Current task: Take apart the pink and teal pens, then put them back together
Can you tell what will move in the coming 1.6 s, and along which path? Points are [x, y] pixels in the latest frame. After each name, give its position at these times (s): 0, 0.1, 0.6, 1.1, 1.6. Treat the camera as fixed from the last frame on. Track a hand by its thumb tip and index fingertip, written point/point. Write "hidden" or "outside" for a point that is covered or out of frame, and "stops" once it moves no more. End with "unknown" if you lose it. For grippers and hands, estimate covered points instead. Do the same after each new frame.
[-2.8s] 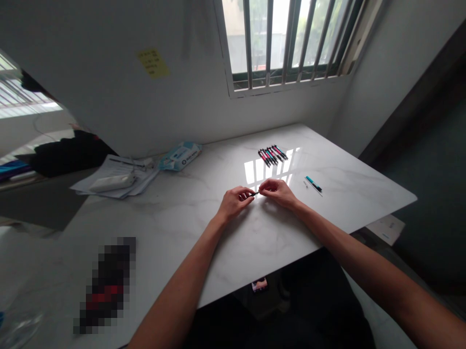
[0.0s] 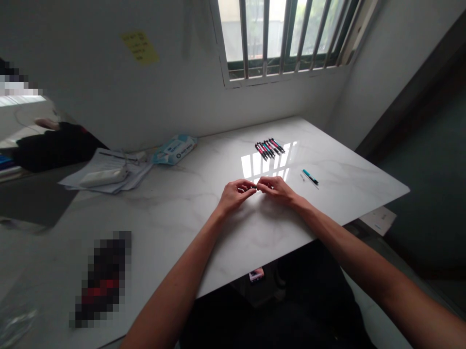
black pen grip section: [254, 187] [255, 187] [238, 179] [241, 176] [245, 179]
teal pen barrel: [310, 176] [310, 176] [310, 176] [309, 177] [284, 170]
left hand: [258, 190]/[255, 188] [258, 190]/[256, 188] [239, 176]/[235, 173] [247, 180]/[243, 176] [252, 183]/[247, 180]
right hand: [258, 186]/[261, 193] [258, 185]/[261, 193] [277, 172]/[276, 173] [312, 180]/[310, 176] [289, 177]/[287, 172]

